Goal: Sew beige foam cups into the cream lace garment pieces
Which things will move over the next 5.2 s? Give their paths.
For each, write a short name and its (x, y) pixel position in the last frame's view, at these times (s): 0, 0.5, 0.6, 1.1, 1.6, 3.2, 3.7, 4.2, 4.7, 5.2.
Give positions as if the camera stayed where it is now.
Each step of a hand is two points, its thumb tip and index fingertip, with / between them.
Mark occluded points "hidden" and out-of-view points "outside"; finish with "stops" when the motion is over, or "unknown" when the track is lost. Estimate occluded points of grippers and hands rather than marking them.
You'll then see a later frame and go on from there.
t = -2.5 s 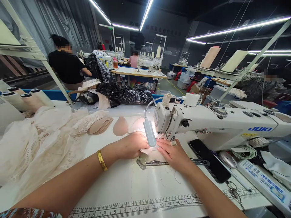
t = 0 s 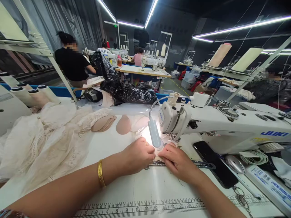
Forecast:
cream lace piece with foam cup: (149, 139) (145, 132) (145, 131) (144, 134) (140, 137) hidden hidden hidden hidden hidden
cream lace garment piece: hidden hidden hidden hidden hidden (46, 146) (87, 160) (133, 176) (127, 176) (151, 165)
black thread snips: (205, 165) (205, 165) (205, 165) (205, 165) (205, 165) hidden hidden (155, 186) (157, 170) (195, 166)
left hand: (149, 156)/(145, 162) (151, 143)/(149, 148) (148, 137)/(148, 139) (140, 142)/(139, 146) (151, 143)/(152, 149) (64, 127)/(60, 130) unknown
right hand: (166, 156)/(160, 160) (165, 149)/(160, 150) (165, 149)/(160, 148) (165, 148)/(159, 147) (165, 148)/(159, 145) unknown

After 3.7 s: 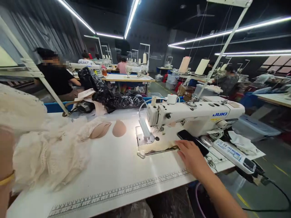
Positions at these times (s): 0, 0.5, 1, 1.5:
cream lace garment piece: (93, 161) (133, 164) (129, 164) (147, 154)
black thread snips: hidden (150, 163) (150, 154) (177, 147)
right hand: (180, 150)/(174, 147) (151, 163)/(151, 162) (152, 155)/(154, 160) (150, 156)/(150, 146)

